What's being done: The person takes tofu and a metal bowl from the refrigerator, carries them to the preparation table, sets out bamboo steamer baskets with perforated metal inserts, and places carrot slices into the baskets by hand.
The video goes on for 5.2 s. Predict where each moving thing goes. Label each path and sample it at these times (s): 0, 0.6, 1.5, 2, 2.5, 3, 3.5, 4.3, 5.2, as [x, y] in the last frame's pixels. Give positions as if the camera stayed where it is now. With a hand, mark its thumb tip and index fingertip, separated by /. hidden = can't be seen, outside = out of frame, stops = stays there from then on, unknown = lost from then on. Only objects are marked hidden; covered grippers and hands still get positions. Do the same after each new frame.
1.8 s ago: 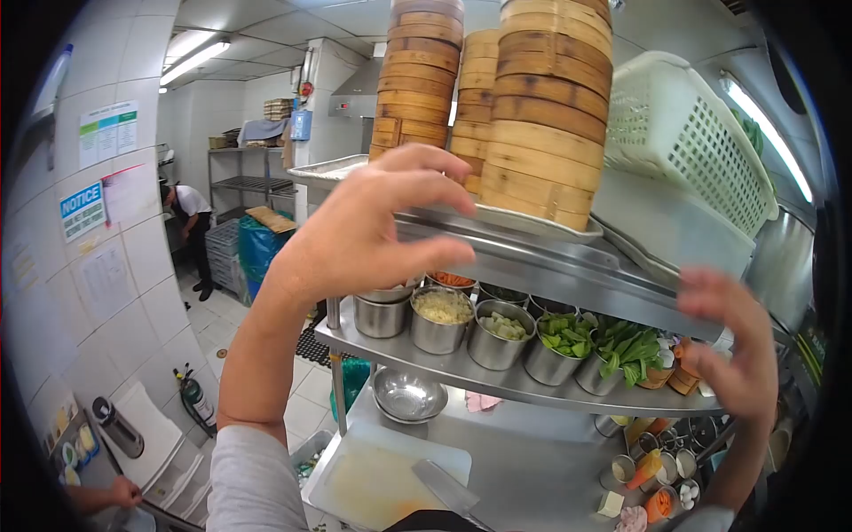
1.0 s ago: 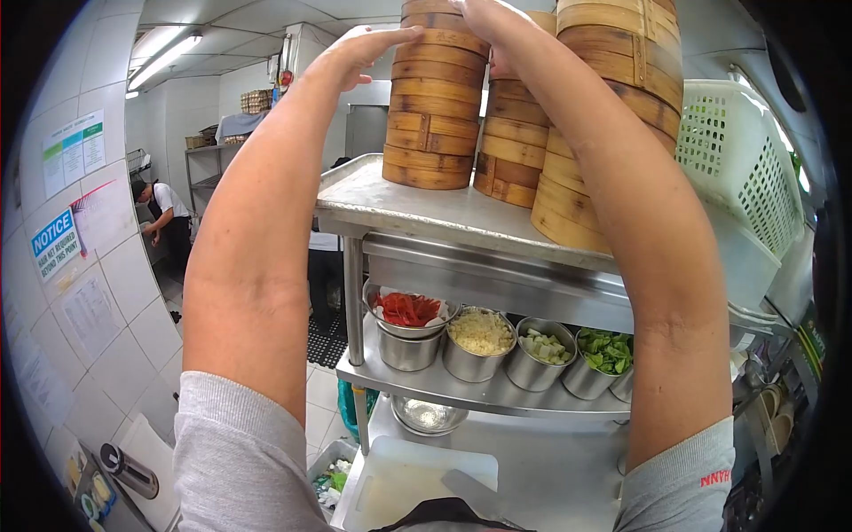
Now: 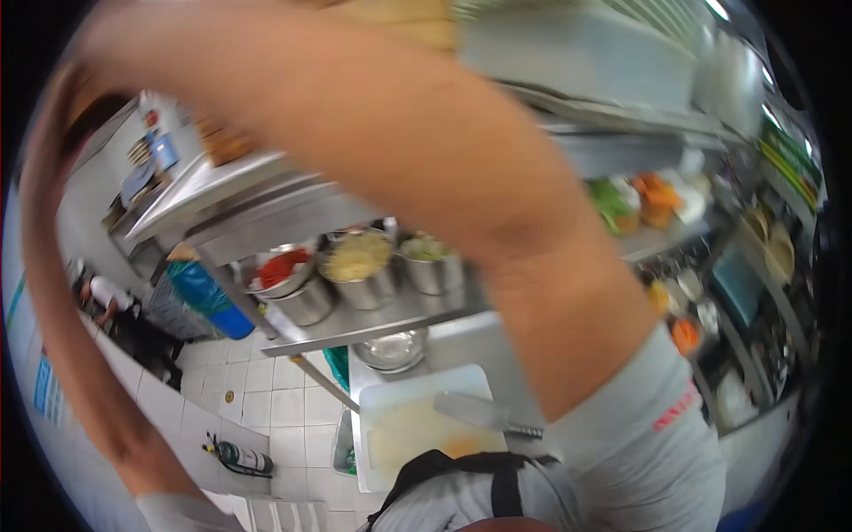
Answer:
small dark bamboo steamer basket: [246, 186] [463, 467] [579, 404] [602, 388] [602, 388] [602, 388] [602, 388] [602, 388] [577, 405]
small dark bamboo steamer basket: [228, 149] [458, 442] hidden hidden [572, 357] [572, 357] [572, 357] [572, 357] [553, 363]
small dark bamboo steamer basket: hidden [459, 413] hidden hidden hidden hidden [587, 356] stops
small dark bamboo steamer basket: hidden [478, 378] [607, 378] [572, 344] [586, 321] [585, 342] [588, 350] [611, 387] [618, 409]
steel cleaver: [479, 412] [479, 412] [479, 412] [479, 412] [479, 412] [479, 412] [477, 410] [484, 413] [457, 412]

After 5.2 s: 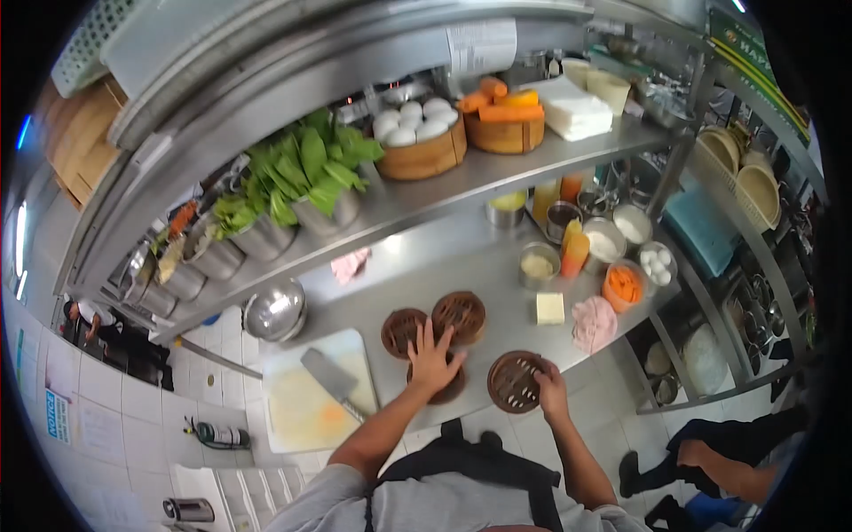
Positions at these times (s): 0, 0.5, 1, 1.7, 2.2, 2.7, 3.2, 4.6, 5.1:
small dark bamboo steamer basket: [442, 380] [428, 385] [413, 393] [411, 392] [408, 397] [406, 390] stops
small dark bamboo steamer basket: [405, 332] [404, 332] [388, 343] stops
small dark bamboo steamer basket: [459, 318] [457, 322] [440, 329] stops
small dark bamboo steamer basket: [518, 382] [481, 372] [463, 382] [460, 376] stops
left hand: [463, 354]/[450, 327] [462, 363]/[447, 336] [446, 371]/[429, 340] [440, 374]/[424, 340] [396, 424]/[398, 400] [276, 420]/[295, 393] [260, 396]/[279, 375] [317, 485]/[345, 448] [483, 443]/[521, 435]
right hand: [539, 370]/[539, 358] [492, 365]/[510, 346] [462, 360]/[465, 332] [450, 359]/[451, 334] [447, 370]/[437, 341] unknown

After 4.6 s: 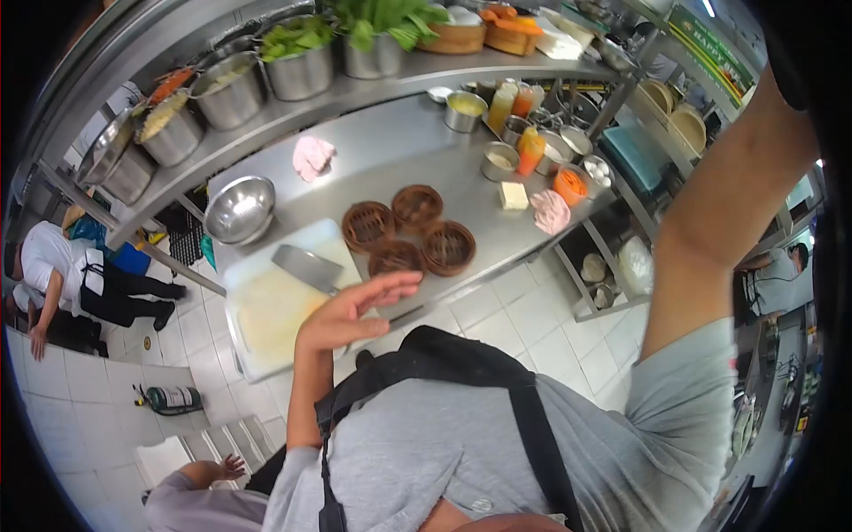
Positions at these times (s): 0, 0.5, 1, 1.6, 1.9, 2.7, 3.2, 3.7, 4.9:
light bamboo steamer basket: hidden [542, 286] [474, 188] [474, 184] [460, 187] stops
light bamboo steamer basket: hidden [562, 259] [540, 245] [502, 236] [495, 232] stops
stack of perforated metal inserts: hidden hidden hidden hidden hidden [648, 57] [617, 50] stops
left hand: [394, 326]/[413, 274] [533, 250]/[550, 253] [474, 170]/[473, 172] [462, 181]/[454, 170] [491, 210]/[467, 188] [495, 214]/[476, 188] [482, 248]/[461, 236] [496, 228]/[480, 221] [505, 225]/[491, 219]

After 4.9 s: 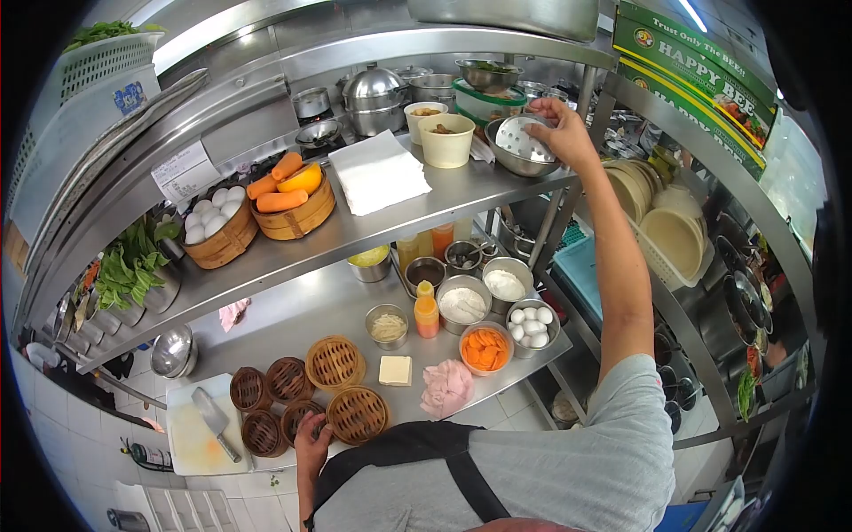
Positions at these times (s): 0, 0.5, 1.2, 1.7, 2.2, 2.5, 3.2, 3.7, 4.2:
stack of perforated metal inserts: [524, 138] [534, 117] [279, 420] [249, 466] [234, 463] [233, 468] [248, 447] [242, 448] [307, 419]
perforated metal insert disc: hidden hidden [302, 394] [248, 390] stops
perforated metal insert disc: hidden hidden hidden hidden [261, 421] [250, 434] [262, 430] stops
perforated metal insert disc: hidden hidden hidden hidden hidden hidden [276, 448] [303, 424] [304, 423]
left hand: [330, 428]/[322, 417] [329, 419]/[329, 408] [263, 421]/[280, 404] [249, 471]/[248, 457] [230, 466]/[232, 455] [234, 472]/[231, 464] [248, 449]/[245, 439] [239, 449]/[242, 437] [298, 421]/[306, 412]
right hand: [528, 127]/[531, 108] [550, 96]/[547, 91] [282, 402]/[280, 381] [227, 387]/[228, 379] [242, 425]/[240, 414] [233, 447]/[227, 423] [254, 437]/[253, 415] [280, 418]/[279, 409] [307, 407]/[303, 390]

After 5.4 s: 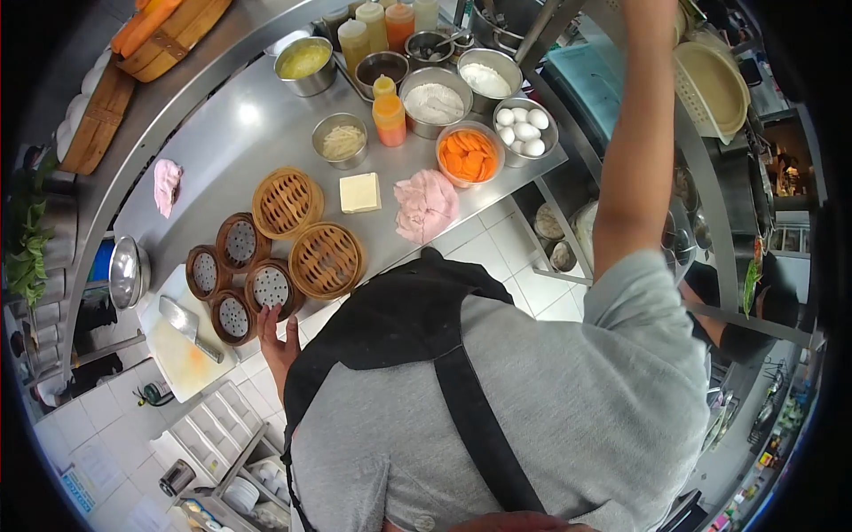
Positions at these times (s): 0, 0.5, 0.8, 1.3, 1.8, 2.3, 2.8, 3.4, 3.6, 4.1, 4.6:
handful of carrot slices: hidden [465, 150] [467, 149] [473, 150] [418, 149] [268, 273] [204, 312] [206, 284] [202, 278] stops
round carrot slice: hidden hidden hidden hidden hidden hidden hidden hidden hidden [192, 301] [176, 295]

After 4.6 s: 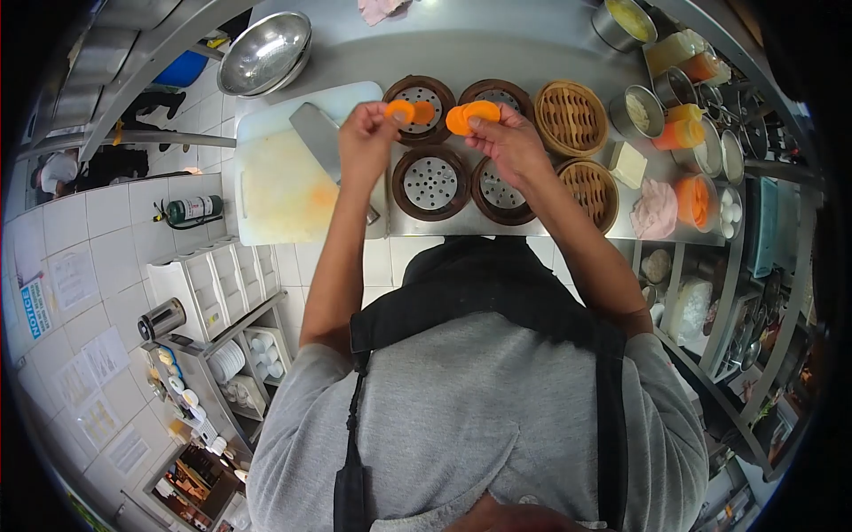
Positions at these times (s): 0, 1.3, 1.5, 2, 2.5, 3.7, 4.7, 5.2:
handful of carrot slices: [473, 118] [427, 124] [434, 127] [434, 129] [430, 112] [433, 120] [434, 114] [444, 127]
round carrot slice: [422, 113] [422, 113] [410, 100] [409, 101] [416, 98] stops
round carrot slice: hidden hidden hidden hidden hidden hidden [425, 134] [432, 178]
left hand: [405, 115]/[397, 111] [403, 120]/[411, 99] [402, 123]/[409, 103] [403, 126]/[403, 103] [399, 117]/[399, 92] [402, 122]/[407, 100] [419, 127]/[419, 114] [424, 173]/[422, 156]
right hand: [473, 117]/[472, 110] [429, 128]/[426, 116] [432, 134]/[429, 121] [433, 134]/[432, 121] [434, 118]/[432, 110] [434, 125]/[432, 120] [430, 115]/[426, 113] [441, 125]/[447, 133]

